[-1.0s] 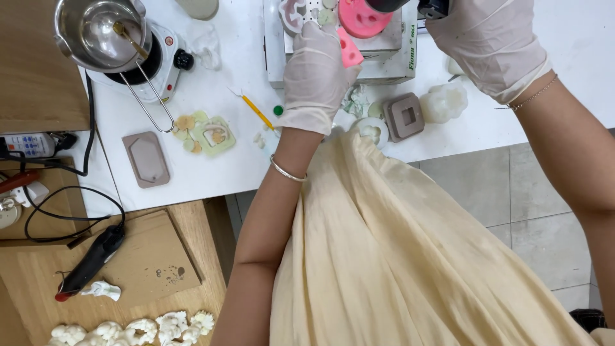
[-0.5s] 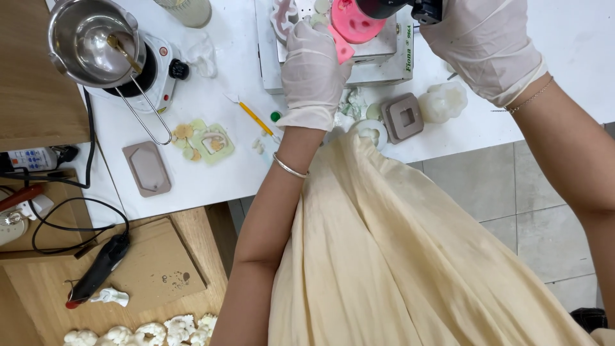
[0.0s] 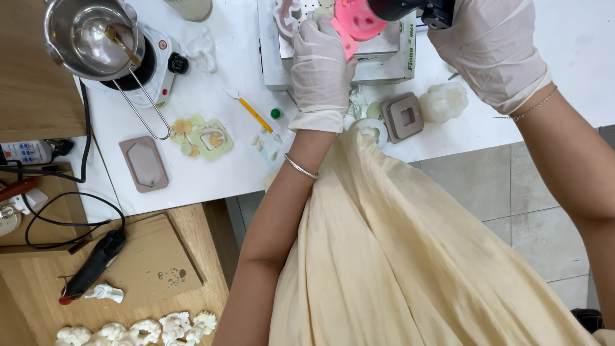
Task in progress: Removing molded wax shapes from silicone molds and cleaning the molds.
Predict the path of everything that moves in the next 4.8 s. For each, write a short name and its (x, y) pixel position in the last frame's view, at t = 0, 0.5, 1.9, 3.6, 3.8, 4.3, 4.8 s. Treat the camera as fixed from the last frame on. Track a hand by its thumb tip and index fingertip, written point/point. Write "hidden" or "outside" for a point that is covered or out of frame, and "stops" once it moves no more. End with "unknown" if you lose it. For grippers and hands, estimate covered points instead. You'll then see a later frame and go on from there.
pink rectangular silicone mold: (346, 41) (348, 39) (336, 53) hidden (332, 58) (337, 54) (342, 78)
left hand: (352, 56)/(323, 16) (356, 51)/(324, 27) (342, 67)/(319, 16) unknown
right hand: (438, 17)/(440, 4) (418, 31)/(428, 1) (437, 24)/(434, 12) (436, 28)/(439, 11) (437, 24)/(441, 9) (432, 25)/(432, 12) (437, 32)/(437, 16)

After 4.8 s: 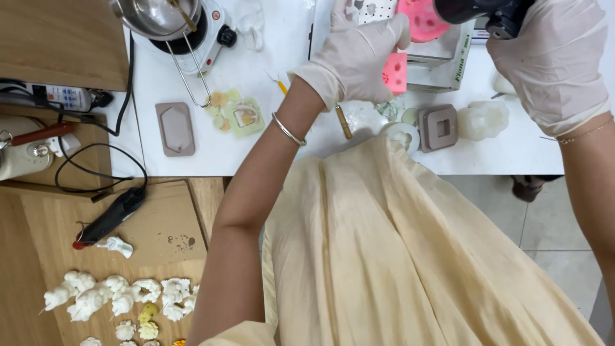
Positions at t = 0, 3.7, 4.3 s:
black heat gun: (479, 11) (441, 5) (492, 16)
pink rectangular silicone mold: (394, 72) (384, 14) (384, 14)
left hand: (390, 94)/(397, 44) (322, 133)/(304, 99) (323, 126)/(311, 104)
right hand: (504, 38)/(509, 20) (443, 25)/outside (503, 28)/(514, 14)

